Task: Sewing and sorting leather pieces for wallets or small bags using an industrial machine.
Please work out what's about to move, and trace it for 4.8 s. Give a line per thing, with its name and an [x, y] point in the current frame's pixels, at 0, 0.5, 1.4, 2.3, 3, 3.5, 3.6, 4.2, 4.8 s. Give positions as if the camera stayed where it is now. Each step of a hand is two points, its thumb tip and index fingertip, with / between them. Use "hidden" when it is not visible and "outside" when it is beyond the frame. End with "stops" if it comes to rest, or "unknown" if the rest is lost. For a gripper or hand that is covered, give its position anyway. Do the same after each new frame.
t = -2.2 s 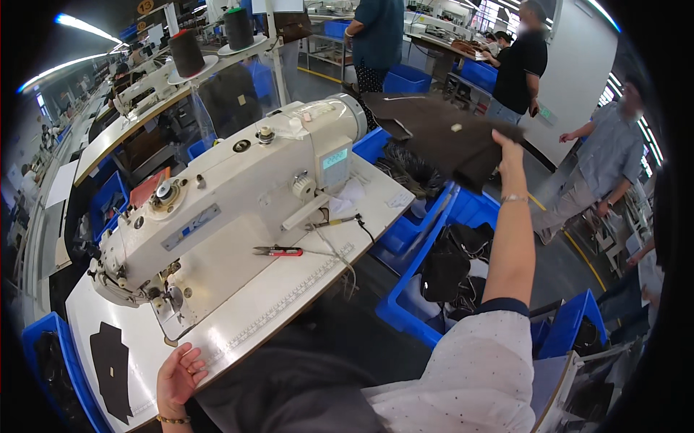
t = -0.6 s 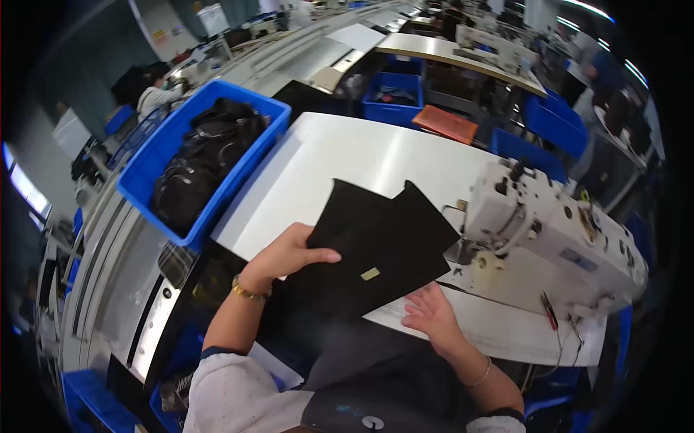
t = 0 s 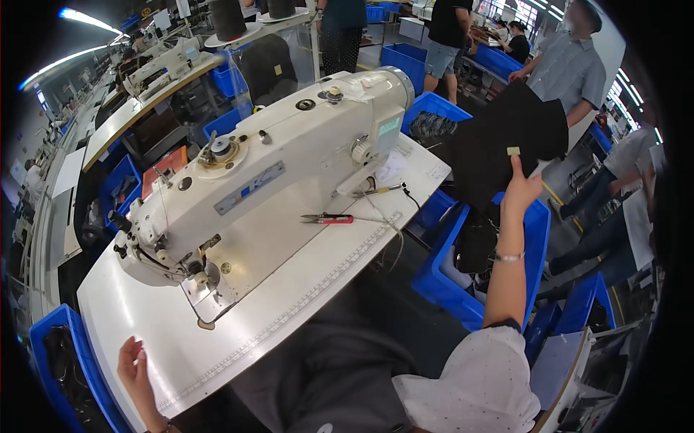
dark brown leather panel with sticker: [505, 141] [465, 157] hidden hidden hidden hidden hidden hidden hidden
stack of plaid fabric pieces: outside outside outside outside [100, 411] [115, 362] stops
dark zippered pouch: hidden hidden hidden hidden hidden hidden hidden [163, 412] [245, 387]
left hand: [140, 353]/[133, 339] [105, 411]/[91, 411] unknown
right hand: [513, 155]/[523, 152] [478, 169]/[506, 170] [260, 320]/[247, 316] [245, 325]/[241, 322] [242, 329]/[239, 327] [242, 327]/[241, 326] [242, 330]/[239, 329] [168, 385]/[168, 383] [248, 379]/[248, 372]

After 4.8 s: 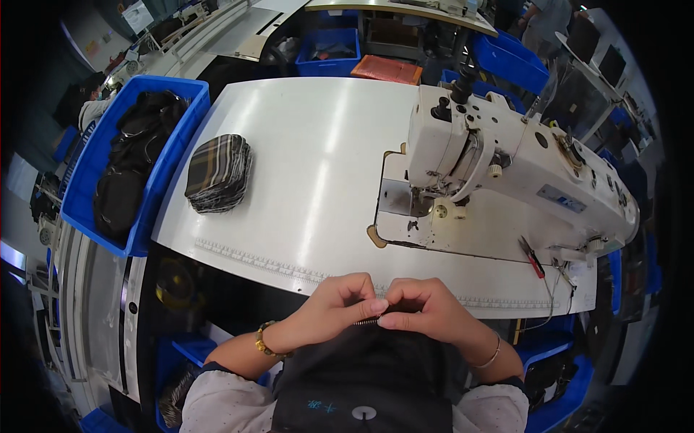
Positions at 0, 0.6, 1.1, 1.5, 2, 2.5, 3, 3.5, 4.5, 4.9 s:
dark zippered pouch: [369, 330] [363, 305] [355, 290] [370, 285] [370, 288] [370, 300] [379, 297] [350, 285] [358, 245] [361, 244]
single plaid fabric piece: hidden hidden hidden hidden [207, 161] [280, 167] [375, 221] [375, 222] [403, 213] hidden
left hand: [383, 310]/[368, 314] [324, 259]/[323, 279] [332, 231]/[344, 246] [340, 218]/[356, 238] [216, 175]/[215, 167] [298, 190]/[289, 188] [389, 275]/[370, 282] [363, 272]/[361, 267] [390, 219]/[392, 214] [396, 215]/[394, 209]
right hand: [382, 326]/[383, 319] [401, 303]/[401, 299] [426, 223]/[430, 218] [408, 277]/[408, 269] [399, 290]/[403, 277] [401, 299]/[394, 288] [398, 294]/[402, 290] [394, 276]/[393, 256] [408, 262]/[404, 252] [409, 268]/[404, 255]

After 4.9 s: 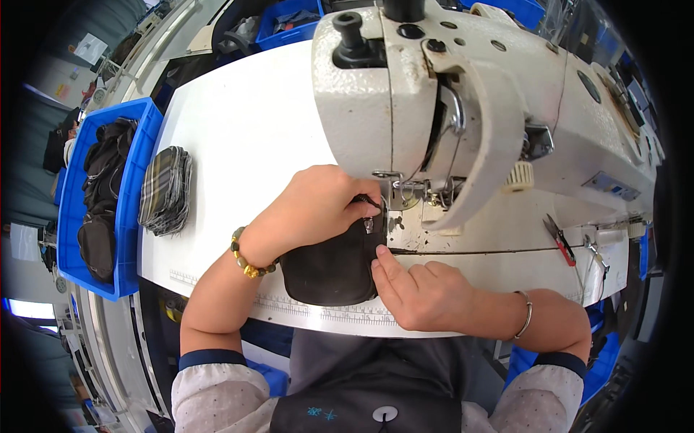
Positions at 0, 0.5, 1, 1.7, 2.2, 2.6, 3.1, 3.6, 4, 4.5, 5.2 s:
dark zippered pouch: [332, 258] [334, 258] [334, 256] [348, 217] [347, 216] [349, 212] [326, 202] [347, 212] [353, 207] [348, 201] [350, 202]
left hand: [373, 211]/[369, 202] [380, 212]/[375, 202] [383, 210]/[375, 196] [380, 158]/[397, 132] [379, 164]/[394, 138] [377, 153]/[393, 128] [349, 145]/[354, 121] [342, 203]/[334, 170] [360, 276]/[370, 225] [355, 243]/[371, 216] [338, 221]/[362, 197]
right hand: [398, 278]/[390, 263] [398, 278]/[388, 265] [400, 275]/[390, 260] [413, 238]/[397, 218] [412, 236]/[397, 219] [414, 234]/[397, 211] [558, 251]/[563, 243] [606, 225]/[633, 219] [607, 226]/[633, 221] [607, 225]/[633, 222] [612, 228]/[636, 227]

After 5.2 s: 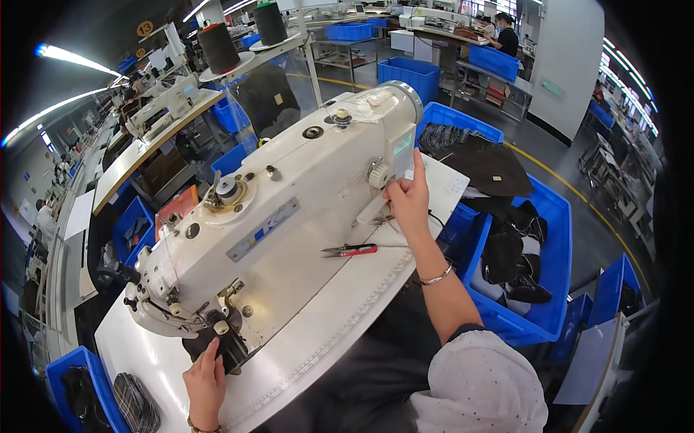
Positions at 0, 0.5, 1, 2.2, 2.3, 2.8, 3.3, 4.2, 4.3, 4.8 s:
right hand: [391, 185]/[415, 152] [395, 182]/[409, 149] [394, 182]/[409, 148] [394, 184]/[410, 148] [394, 185]/[409, 148] [393, 192]/[409, 153] [384, 197]/[392, 159] [290, 340]/[281, 341] [276, 349]/[263, 349] [261, 353]/[263, 350]

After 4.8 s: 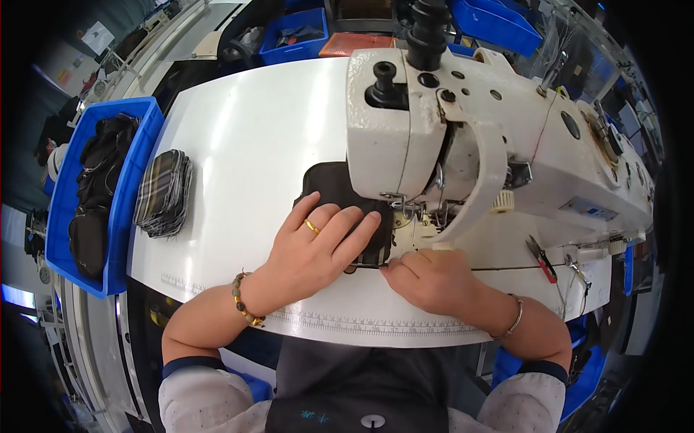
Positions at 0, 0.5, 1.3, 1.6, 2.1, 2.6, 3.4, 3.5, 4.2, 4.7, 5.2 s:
dark zippered pouch: [342, 210] [344, 210] [342, 208] [341, 205] [341, 206] [340, 196] [342, 183] [343, 182] [343, 184] stops
left hand: [347, 245]/[372, 217] [363, 242]/[371, 232] [371, 257]/[379, 243] [367, 254]/[375, 242] [364, 262]/[376, 251] [365, 243]/[380, 234] [374, 231]/[382, 216] [365, 232]/[376, 211] [363, 220]/[364, 216] [366, 228]/[366, 224] [375, 234]/[383, 220]
right hand: [392, 270]/[399, 270] [406, 258]/[410, 258] [404, 266]/[404, 267] [400, 276]/[388, 264] [394, 280]/[389, 270] [401, 265]/[390, 250] [395, 232]/[399, 224] [396, 230]/[400, 223] [402, 225]/[407, 227] [409, 230]/[402, 221] [405, 238]/[404, 230]

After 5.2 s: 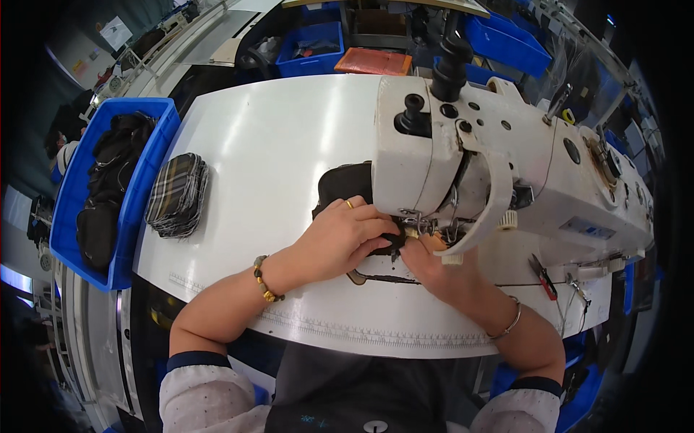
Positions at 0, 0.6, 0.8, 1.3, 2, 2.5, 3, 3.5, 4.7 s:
dark zippered pouch: [354, 201] [354, 203] [353, 203] [353, 200] [352, 189] [352, 186] [347, 186] [344, 187] [346, 252]
left hand: [385, 248]/[393, 235] [371, 250]/[385, 241] [370, 250]/[383, 242] [376, 250]/[386, 242] [382, 235]/[390, 224] [376, 231]/[387, 222] [378, 230]/[389, 220] [387, 224]/[396, 214] [353, 220]/[340, 211]
right hand: [413, 253]/[412, 245] [409, 280]/[399, 257] [411, 279]/[399, 255] [406, 269]/[398, 247] [416, 261]/[403, 243] [414, 250]/[407, 240] [415, 244]/[411, 242] [413, 246]/[410, 241] [378, 294]/[377, 274]

